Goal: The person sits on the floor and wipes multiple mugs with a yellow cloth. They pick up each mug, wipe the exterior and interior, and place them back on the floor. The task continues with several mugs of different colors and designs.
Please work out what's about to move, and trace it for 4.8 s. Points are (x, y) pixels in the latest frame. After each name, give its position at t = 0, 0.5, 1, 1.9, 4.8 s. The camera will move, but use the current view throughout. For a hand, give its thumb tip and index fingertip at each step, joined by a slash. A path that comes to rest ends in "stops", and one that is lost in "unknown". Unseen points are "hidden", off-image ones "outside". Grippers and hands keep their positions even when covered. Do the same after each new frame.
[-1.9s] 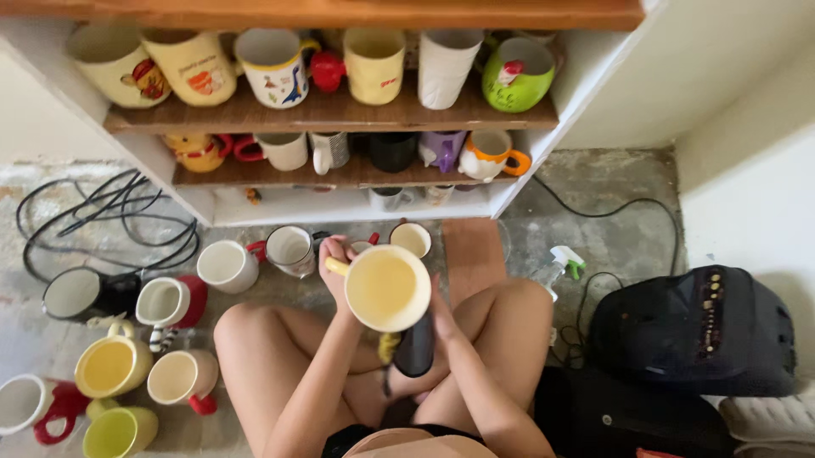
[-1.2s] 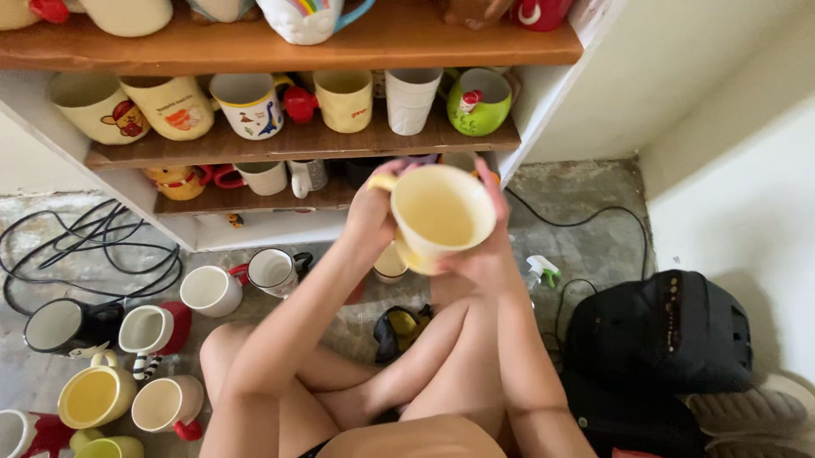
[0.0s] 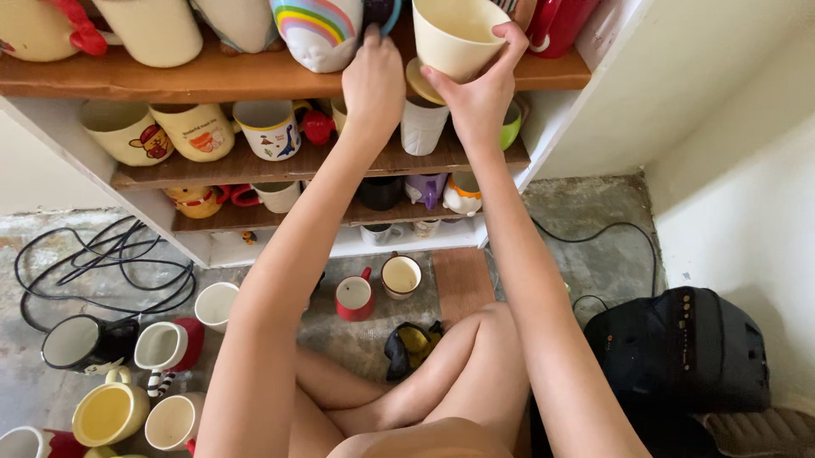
pale yellow footed mug: (453, 41) (437, 32) (421, 36) (405, 44) (421, 64)
white rainbow mug: (318, 28) (314, 22) (324, 31) (325, 36) (335, 65)
left hand: (386, 69)/(383, 54) (362, 64)/(368, 49) (347, 34)/outside (353, 43)/(269, 7) (348, 59)/(313, 68)
right hand: (422, 66)/(497, 28) (410, 50)/(476, 16) (393, 51)/outside (386, 53)/(453, 4) (416, 70)/(456, 38)

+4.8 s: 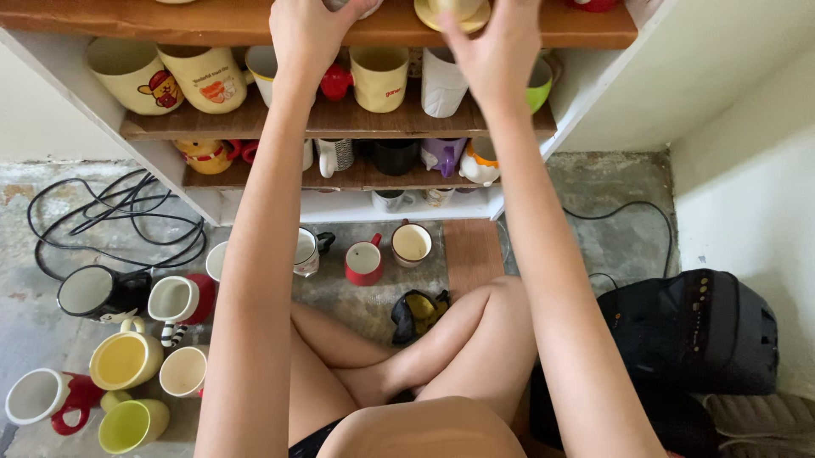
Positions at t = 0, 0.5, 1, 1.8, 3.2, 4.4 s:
pale yellow footed mug: (452, 10) (454, 23) (456, 37) hidden hidden hidden
yellow and dark gray cloth: (418, 313) (418, 313) (418, 313) (423, 312) (406, 296) (404, 269)

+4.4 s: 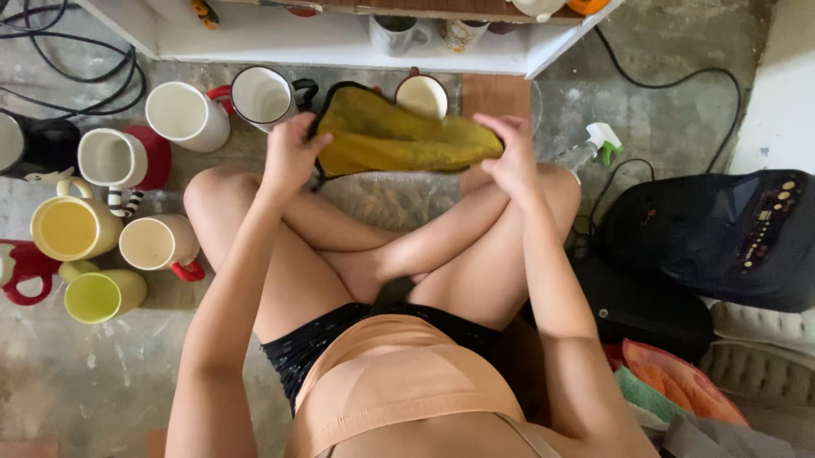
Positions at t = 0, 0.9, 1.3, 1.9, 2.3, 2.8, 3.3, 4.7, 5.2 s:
yellow and dark gray cloth: (397, 137) (424, 128) (384, 165) (456, 161) (559, 96) (556, 85) (554, 100) (438, 95) (438, 118)
cream mug with brown rim: (420, 97) (420, 97) (420, 97) (420, 97) (420, 97) (428, 92) (466, 112) (443, 81) (444, 113)
left hand: (333, 137)/(324, 131) (427, 144)/(428, 115) (428, 163)/(415, 131) (394, 157)/(380, 137) (394, 60)/(414, 48) (406, 70)/(413, 66) (449, 103)/(464, 95) (390, 13)/(402, 43) (417, 66)/(423, 69)
right hand: (484, 165)/(477, 119) (445, 174)/(425, 169) (430, 170)/(406, 162) (478, 167)/(486, 154) (602, 111)/(572, 77) (577, 98)/(550, 75) (564, 104)/(547, 87) (442, 139)/(438, 115) (418, 141)/(420, 140)

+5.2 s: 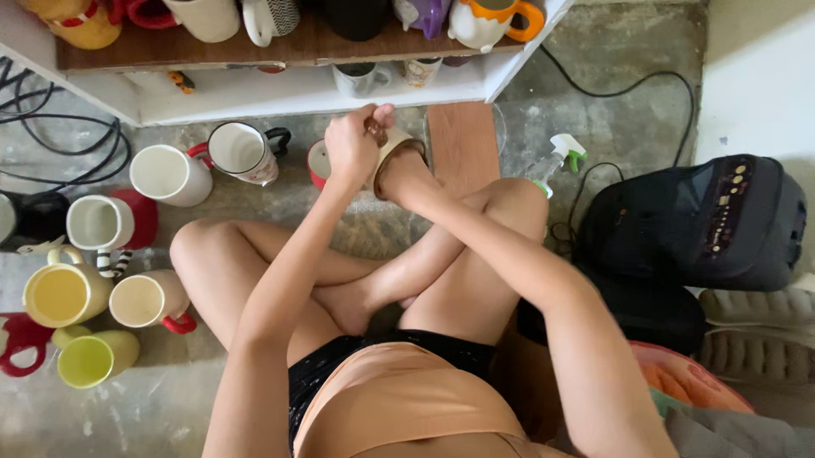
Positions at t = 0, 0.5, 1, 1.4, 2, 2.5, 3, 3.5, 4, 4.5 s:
yellow and dark gray cloth: (397, 162) (403, 178) (408, 148) (419, 167) (433, 155) (410, 252) (472, 181) (405, 230) (420, 218) (404, 181)
cream mug with brown rim: (395, 159) (380, 154) (375, 170) (387, 163) (393, 165) (389, 185) (362, 205) (366, 199) (381, 213) (387, 200)
left hand: (376, 117)/(383, 118) (337, 146)/(349, 154) (341, 119)/(340, 90) (352, 124)/(347, 94) (376, 152)/(380, 138) (406, 203)/(408, 195) (342, 181)/(327, 150) (338, 175)/(343, 159) (342, 201)/(351, 196) (363, 213)/(366, 197)
right hand: (392, 181)/(395, 180) (416, 169)/(395, 158) (401, 172)/(408, 142) (408, 155)/(413, 143) (395, 193)/(386, 175) (400, 238)/(393, 220) (457, 202)/(466, 178) (393, 207)/(393, 205) (402, 206)/(402, 191) (401, 184)/(398, 174)

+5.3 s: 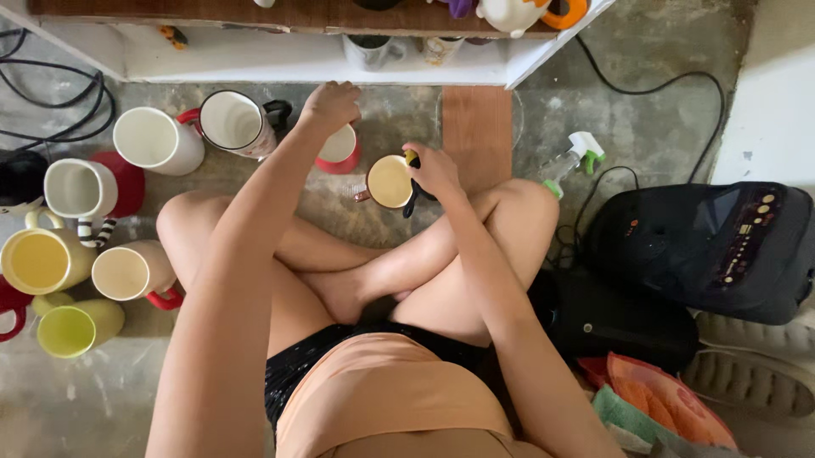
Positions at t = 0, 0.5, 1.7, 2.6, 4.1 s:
yellow and dark gray cloth: (414, 176) (416, 179) (410, 165) (430, 164) (407, 238)
red mug with green base: (337, 148) (324, 161) (408, 51) (441, 147) (310, 338)
left hand: (347, 120)/(347, 117) (317, 127)/(320, 123) (420, 80)/(422, 77) (335, 50)/(312, 23) (385, 239)/(387, 199)
right hand: (409, 167)/(407, 147) (415, 167)/(405, 151) (410, 165)/(400, 148) (426, 160)/(447, 136) (411, 182)/(392, 169)

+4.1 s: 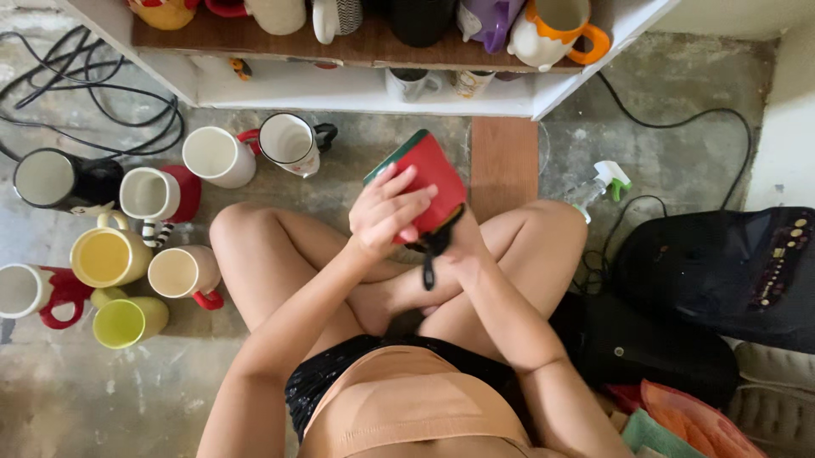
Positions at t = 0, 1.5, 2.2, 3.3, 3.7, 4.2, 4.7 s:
yellow and dark gray cloth: (436, 242) (450, 250) hidden hidden (423, 292) (436, 235) (478, 204)
red mug with green base: (420, 184) (441, 192) (431, 212) (452, 245) (416, 229) (379, 170) (373, 172)
left hand: (421, 231)/(423, 196) (425, 228)/(433, 219) (432, 231)/(383, 160) (456, 303)/(384, 182) (401, 245)/(391, 183) (338, 184)/(373, 166) (326, 175)/(380, 153)
right hand: (442, 189)/(425, 176) (457, 195)/(452, 183) (409, 228)/(409, 205) (408, 232)/(410, 208) (417, 240)/(407, 222) (444, 219)/(431, 205) (504, 203)/(484, 190)

